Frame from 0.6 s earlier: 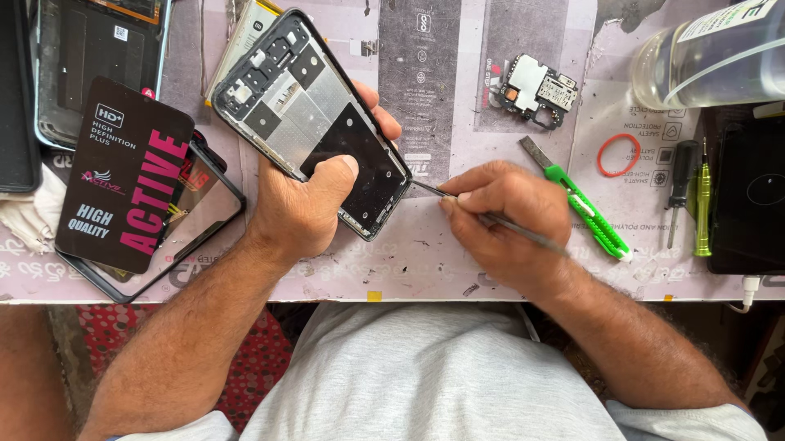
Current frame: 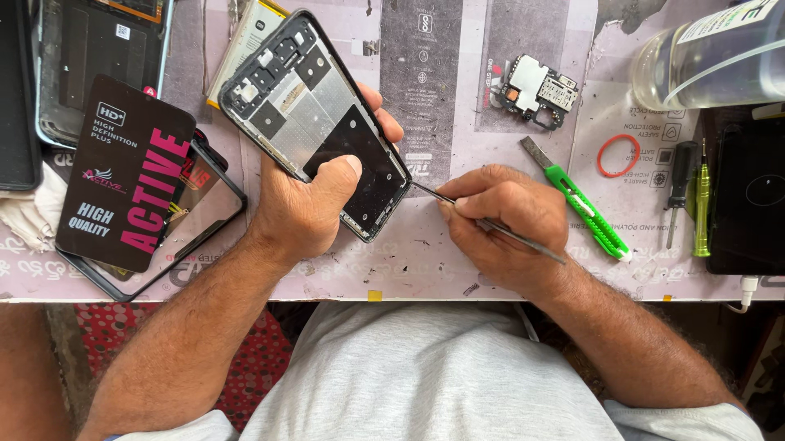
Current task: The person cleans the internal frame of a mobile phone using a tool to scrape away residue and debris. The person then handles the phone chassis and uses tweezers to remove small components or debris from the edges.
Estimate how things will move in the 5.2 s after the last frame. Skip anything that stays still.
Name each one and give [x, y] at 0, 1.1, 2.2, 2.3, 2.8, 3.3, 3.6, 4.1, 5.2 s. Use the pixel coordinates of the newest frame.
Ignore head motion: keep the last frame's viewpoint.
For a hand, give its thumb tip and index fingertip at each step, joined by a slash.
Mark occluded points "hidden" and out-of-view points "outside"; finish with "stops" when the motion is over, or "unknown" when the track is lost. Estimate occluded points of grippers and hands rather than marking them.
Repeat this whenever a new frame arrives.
black and silver phone chassis: [314, 125] [315, 124] [328, 134] [328, 145] [339, 148] [379, 161] [377, 156] [375, 154] [370, 154]
metal tweezers: [489, 223] [496, 220] [507, 204] [497, 223] [505, 229] [490, 262] [467, 270] [461, 272] [459, 272]
left hand: [348, 162]/[369, 107] [350, 158]/[372, 108] [347, 165]/[368, 113] [350, 163]/[364, 127] [359, 168]/[352, 117] [377, 176]/[359, 98] [373, 166]/[365, 84] [368, 163]/[369, 81] [370, 184]/[369, 109]
right hand: [443, 203]/[472, 208] [449, 205]/[478, 208] [456, 198]/[483, 202] [451, 211]/[477, 212] [456, 221]/[480, 221] [443, 254]/[467, 253] [425, 261]/[446, 258] [417, 264]/[439, 261] [415, 259]/[439, 254]

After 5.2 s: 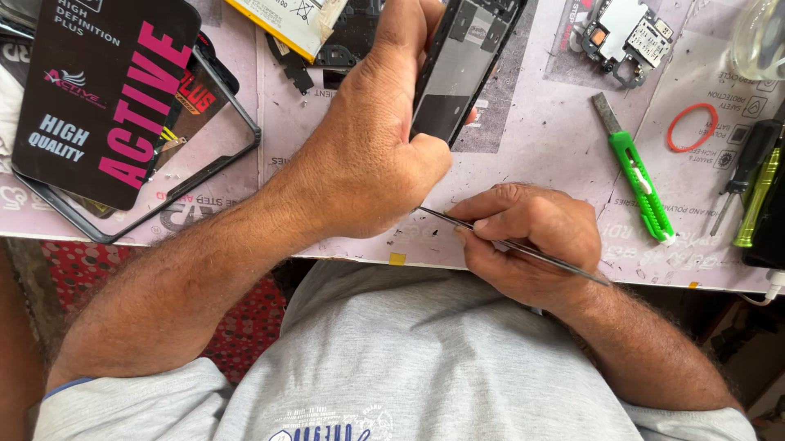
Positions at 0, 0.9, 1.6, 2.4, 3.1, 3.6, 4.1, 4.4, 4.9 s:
black and silver phone chassis: [444, 92] [458, 105] [459, 107] [450, 96] stops
left hand: [432, 131]/[461, 27] [450, 137]/outside [450, 139]/outside [452, 119]/[490, 4] [450, 115]/[483, 11] [453, 117]/[486, 10] [452, 115]/[480, 10] [451, 117]/outside [449, 120]/outside
right hand: [459, 225]/[496, 225] [463, 219]/[499, 222] [468, 216]/[499, 215] [473, 214]/[506, 222] [469, 219]/[505, 225] stops

